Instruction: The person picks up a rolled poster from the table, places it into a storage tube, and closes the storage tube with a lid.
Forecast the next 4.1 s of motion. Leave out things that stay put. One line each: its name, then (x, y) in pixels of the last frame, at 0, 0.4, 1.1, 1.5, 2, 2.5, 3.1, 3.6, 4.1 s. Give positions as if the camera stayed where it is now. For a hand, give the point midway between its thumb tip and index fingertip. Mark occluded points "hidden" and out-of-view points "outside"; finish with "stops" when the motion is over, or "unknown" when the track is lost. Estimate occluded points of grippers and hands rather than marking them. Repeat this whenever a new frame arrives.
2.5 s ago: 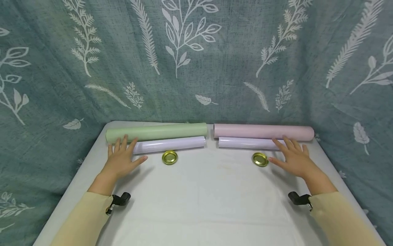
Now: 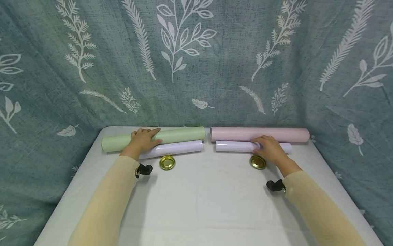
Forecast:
light green storage tube: (154, 138) (154, 139) (154, 138) (152, 137) (145, 139) (143, 144) (143, 150) (147, 154) (149, 156)
rolled white poster: (254, 147) (253, 147) (255, 147) (257, 146) (262, 143) (263, 143) (261, 145) (253, 149) (248, 151)
left hand: (167, 133) (167, 133) (167, 134) (166, 133) (161, 136) (158, 141) (159, 148) (161, 152) (162, 154)
right hand: (255, 145) (254, 146) (256, 145) (259, 144) (263, 142) (264, 143) (261, 145) (255, 148) (251, 150)

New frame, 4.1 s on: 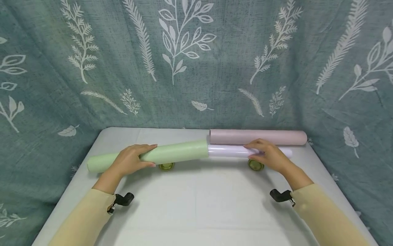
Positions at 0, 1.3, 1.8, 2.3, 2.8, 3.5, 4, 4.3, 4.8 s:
light green storage tube: (149, 156) (157, 158) stops
rolled white poster: (247, 152) (229, 151) (223, 153) (222, 153) (221, 152) (220, 152) (220, 153) stops
left hand: (162, 155) (170, 157) stops
right hand: (250, 151) (233, 152) (226, 153) (228, 150) (247, 145) (256, 149) (256, 150) (255, 150) (249, 151)

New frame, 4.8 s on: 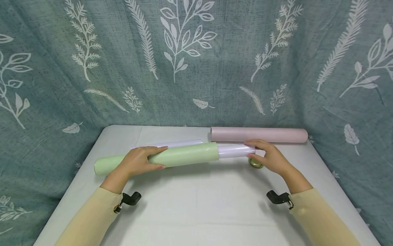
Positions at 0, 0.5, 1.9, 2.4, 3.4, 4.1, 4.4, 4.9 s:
right hand: (249, 149) (242, 150) (237, 151) (236, 150) (227, 153) (237, 148) (246, 148) (252, 150)

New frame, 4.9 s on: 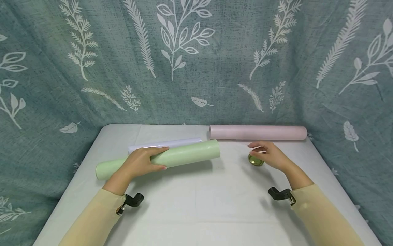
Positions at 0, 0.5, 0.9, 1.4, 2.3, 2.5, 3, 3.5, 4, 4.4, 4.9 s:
round gold lid: (256, 161) (256, 161) (256, 159) (256, 158) (259, 156) (259, 154) (255, 152) (249, 149) (241, 148) (232, 149) (226, 151)
right hand: (251, 148) (256, 151) (255, 154) (255, 156) (257, 154) (257, 153) (254, 150) (249, 147) (242, 147) (234, 149) (229, 150)

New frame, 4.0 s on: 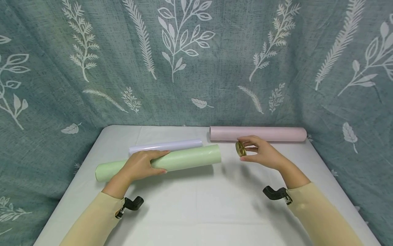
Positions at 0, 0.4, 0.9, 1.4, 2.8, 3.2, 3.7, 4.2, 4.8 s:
round gold lid: (241, 149) (232, 150) (226, 152) (224, 152) (224, 151) (225, 150) hidden hidden hidden
right hand: (242, 148) (234, 150) (229, 151) (227, 150) (227, 149) stops

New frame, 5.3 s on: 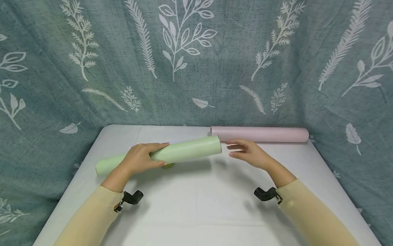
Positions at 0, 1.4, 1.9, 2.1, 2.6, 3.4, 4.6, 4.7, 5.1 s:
light green storage tube: (160, 156) (151, 135) (152, 137) (154, 138) stops
pink storage tube: (260, 134) (260, 134) (260, 134) (260, 134) (260, 134) (259, 134) (261, 139) (261, 139) (261, 142)
left hand: (173, 153) (168, 132) (170, 133) (171, 133) (171, 134) (169, 132) (166, 148) (166, 148) (163, 150)
right hand: (230, 148) (251, 133) (250, 130) (251, 129) (251, 130) (247, 132) (245, 135) stops

